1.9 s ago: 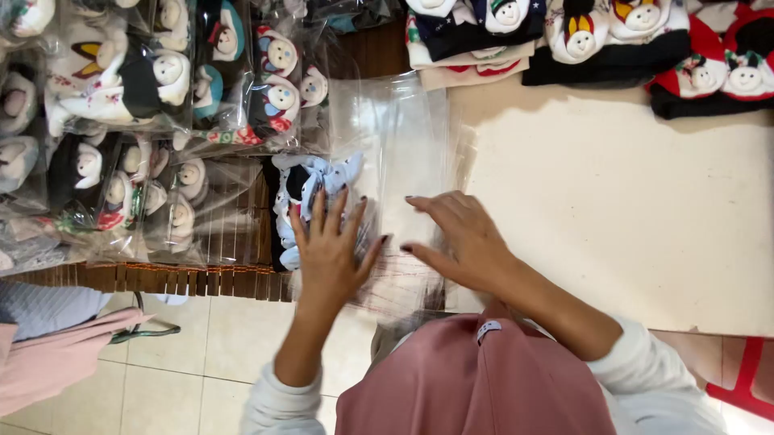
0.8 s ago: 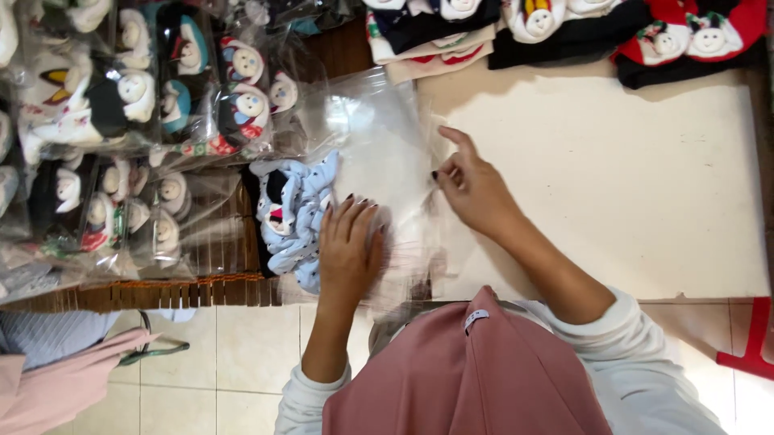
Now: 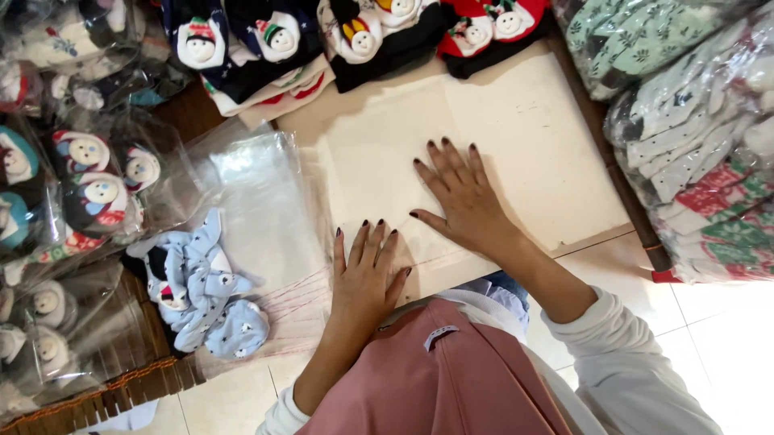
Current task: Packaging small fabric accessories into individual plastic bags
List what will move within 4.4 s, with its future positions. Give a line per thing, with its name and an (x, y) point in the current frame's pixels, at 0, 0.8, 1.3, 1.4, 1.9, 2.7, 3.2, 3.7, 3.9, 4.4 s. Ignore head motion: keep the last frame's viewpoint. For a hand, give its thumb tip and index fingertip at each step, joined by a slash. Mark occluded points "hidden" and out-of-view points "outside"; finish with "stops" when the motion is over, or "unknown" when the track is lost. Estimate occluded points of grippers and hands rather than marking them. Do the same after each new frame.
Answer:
red and white baby hat: (496, 39) (496, 39) (498, 4) outside (402, 173) (411, 171) (411, 171) (414, 172) (411, 165) (412, 177)
red baby bootie: (513, 12) (513, 12) outside (508, 21) (436, 156) (462, 142) (524, 156) (417, 215) (435, 201) (444, 214)
red baby bootie: (467, 24) (467, 24) (471, 11) (453, 41) (369, 187) (372, 181) (375, 176) (369, 176) (367, 178) (369, 192)
left hand: (409, 267)/(396, 233) (406, 265)/(392, 228) (405, 264)/(390, 227) (405, 264)/(390, 228) (400, 263)/(382, 240) (403, 219)/(396, 195) (398, 213)/(394, 190) (388, 192)/(380, 177) (386, 191)/(375, 178) (394, 207)/(380, 191)
right hand: (411, 210)/(413, 162) (466, 91)/(457, 35) (500, 56)/(487, 5) (543, 33)/outside (388, 243)/(389, 194) (480, 157)/(481, 137) (536, 168)/(542, 158) (425, 237)/(416, 234) (440, 222)/(427, 212) (450, 220)/(443, 216)

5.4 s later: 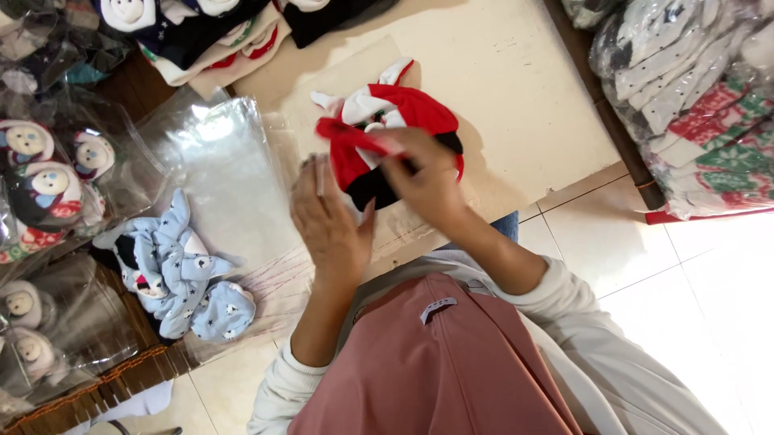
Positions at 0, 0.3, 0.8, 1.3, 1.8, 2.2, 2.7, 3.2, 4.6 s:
clear plastic bag: (381, 139) (381, 139) (381, 139) (381, 139) (381, 139) (381, 139) (381, 139) (381, 139) (360, 150)
red and white baby hat: (397, 139) (380, 137) (391, 131) (385, 124) (367, 132) (388, 136) (378, 140) (362, 153) (486, 198)
red baby bootie: (357, 138) (457, 127) (392, 161) (382, 167) (378, 177) (378, 204) (391, 202) hidden hidden
left hand: (374, 197)/(328, 161) (373, 176)/(358, 181) (372, 164)/(362, 167) (355, 187)/(358, 147) (353, 164)/(345, 161) (346, 201)/(359, 181) (360, 212)/(368, 189) (381, 209)/(377, 185) (380, 197)/(352, 165)
right hand: (386, 154)/(381, 141) (451, 162)/(462, 143) (386, 204)/(382, 194) (394, 196)/(392, 181) (381, 192)/(378, 178) (381, 213)/(374, 199) (412, 151)/(445, 130) (391, 228)/(378, 182) (544, 241)/(535, 226)

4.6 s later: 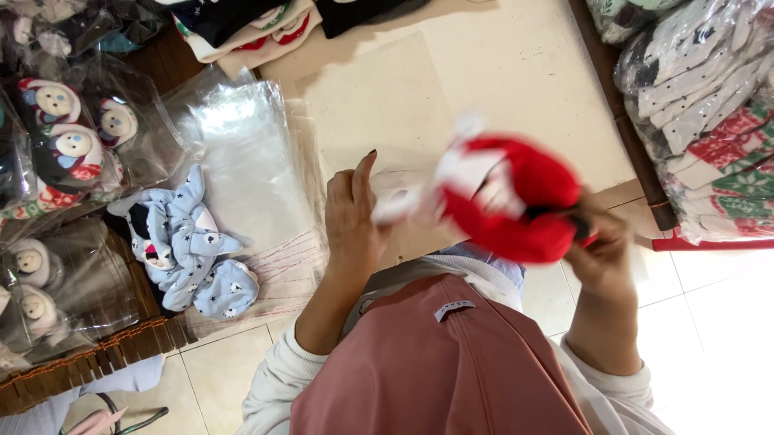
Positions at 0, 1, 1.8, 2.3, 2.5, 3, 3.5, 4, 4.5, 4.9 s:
clear plastic bag: (381, 139) (389, 154) (397, 135) (403, 141) (412, 142) (402, 132) (406, 132) (405, 130) (404, 134) (406, 127)
red and white baby hat: (502, 197) (440, 194) (418, 156) (416, 166) (416, 165) (415, 161) (419, 159) (416, 153) (412, 152) (409, 142)
red baby bootie: hidden hidden (457, 200) (446, 226) (443, 225) (446, 215) (454, 214) (453, 200) (448, 196) (446, 185)
red baby bootie: hidden hidden hidden (406, 231) (403, 232) (407, 228) (407, 228) (408, 219) (403, 218) (398, 206)
left hand: (395, 189)/(371, 154) (371, 188)/(356, 163) (404, 220)/(418, 210) (360, 231)/(374, 216) (365, 232)/(380, 218) (369, 234)/(385, 219) (369, 236)/(385, 218) (382, 231)/(387, 217) (376, 223)/(375, 199) (365, 208)/(367, 195)
right hand: (557, 244)/(549, 228) (480, 225)/(479, 209) (446, 206)/(442, 180) (451, 226)/(446, 206) (454, 217)/(452, 206) (450, 207)/(455, 195) (462, 225)/(497, 192) (462, 209)/(494, 182) (470, 193)/(476, 189) (472, 177)/(471, 172)

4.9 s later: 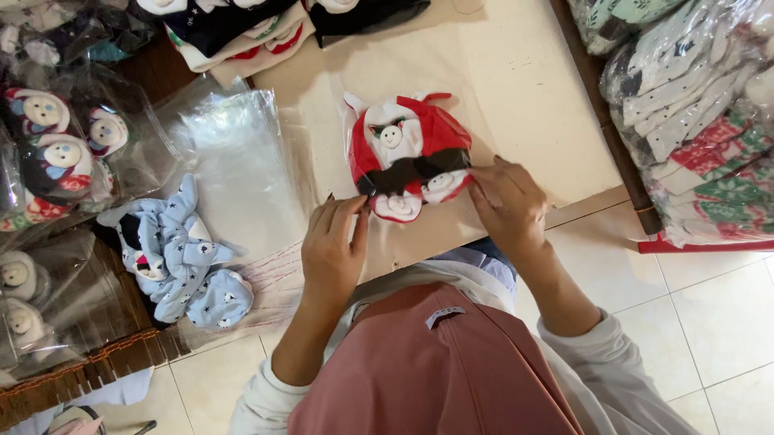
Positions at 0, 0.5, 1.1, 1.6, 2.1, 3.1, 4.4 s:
clear plastic bag: (405, 127) (402, 83) (417, 89) (417, 148) (420, 138) (416, 116) (418, 110)
red and white baby hat: (408, 143) (402, 96) (413, 51) (412, 114) (410, 114) (414, 102) (416, 101)
red baby bootie: (444, 184) (444, 67) (459, 70) (453, 157) (453, 152) (456, 140) (459, 151)
red baby bootie: (397, 205) (378, 80) (389, 90) (405, 179) (406, 177) (402, 158) (410, 173)
left hand: (364, 208)/(366, 195) (294, 83)/(309, 80) (327, 166)/(331, 165) (357, 211)/(357, 191) (375, 202)/(379, 196) (348, 181)/(348, 175) (362, 152)/(363, 126)
right hand: (469, 177)/(468, 172) (497, 35)/(487, 35) (526, 110)/(525, 112) (497, 172)/(491, 169) (494, 168)/(490, 166) (503, 162)/(504, 157) (483, 129)/(486, 93)

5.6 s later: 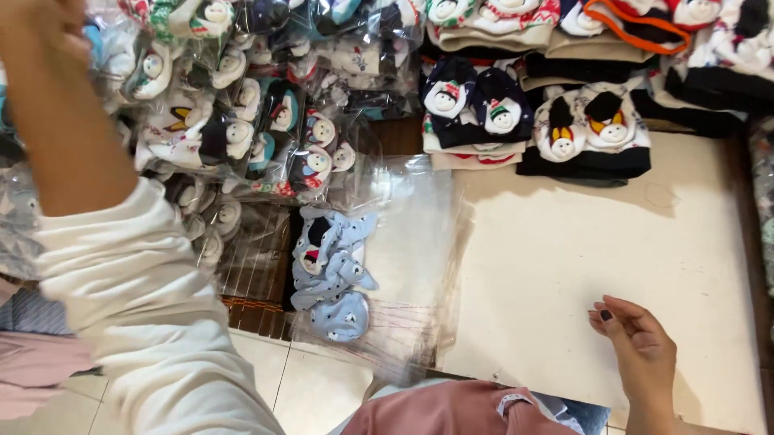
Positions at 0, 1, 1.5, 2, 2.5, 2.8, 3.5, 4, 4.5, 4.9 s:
clear plastic bag: (405, 260) (405, 260) (405, 260) (405, 260) (405, 260) (467, 254) (531, 282) (524, 274) stops
white patterned baby hat: (587, 139) (587, 139) (587, 139) (587, 139) (587, 139) (587, 139) (587, 139) (587, 139) (587, 139) (577, 117)
white patterned baby bootie: (607, 121) (607, 121) (607, 121) (607, 121) (607, 121) (607, 121) (607, 121) (607, 121) (607, 121) (589, 97)
white patterned baby bootie: (560, 130) (560, 130) (560, 130) (560, 130) (560, 130) (560, 130) (560, 130) (560, 130) (560, 130) (555, 107)
right hand: (606, 315)/(606, 301) (606, 318)/(602, 306) (605, 319)/(601, 308) (481, 292)/(485, 261) (419, 284)/(416, 272) (532, 292)/(519, 281) (600, 333)/(605, 305) (618, 161)/(642, 158) (505, 159)/(541, 119) (603, 118)/(599, 118)

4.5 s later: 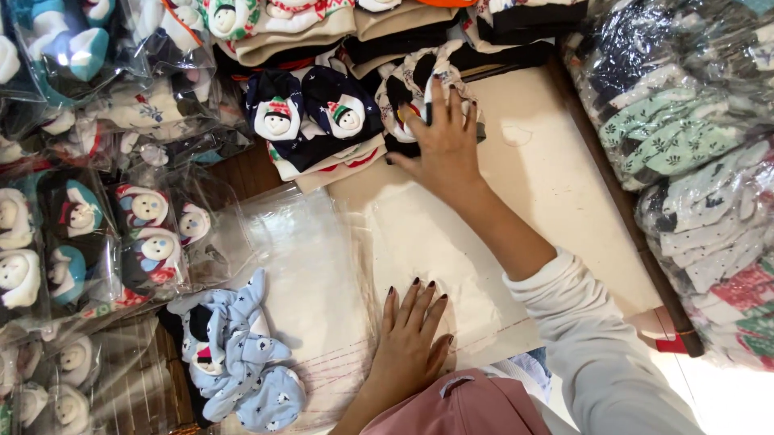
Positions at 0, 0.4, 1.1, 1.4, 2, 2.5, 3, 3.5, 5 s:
white patterned baby hat: (429, 106) (433, 95) (453, 276) (453, 276) (453, 276) (455, 266) (455, 264) (462, 259) (467, 270)
white patterned baby bootie: (444, 85) (436, 68) (467, 251) (462, 242) (542, 231) (472, 283) (475, 286) (508, 299) (508, 299)
white patterned baby bootie: (402, 106) (407, 89) (439, 291) (439, 291) (427, 272) (430, 265) (442, 279) (439, 281) (462, 321)
left hand: (448, 336)/(444, 299) (447, 335)/(442, 301) (441, 330)/(434, 299) (441, 324)/(438, 298) (438, 282)/(436, 267) (437, 261)/(430, 255) (444, 276)/(441, 268) (429, 316)/(417, 288) (426, 315)/(433, 302)
right hand: (385, 155)/(403, 102) (458, 83)/(455, 84) (489, 285)/(499, 258) (469, 271)/(466, 253) (561, 252)/(570, 235) (476, 299)/(468, 295) (483, 298)/(482, 292) (433, 315)/(425, 295) (445, 340)/(451, 328)

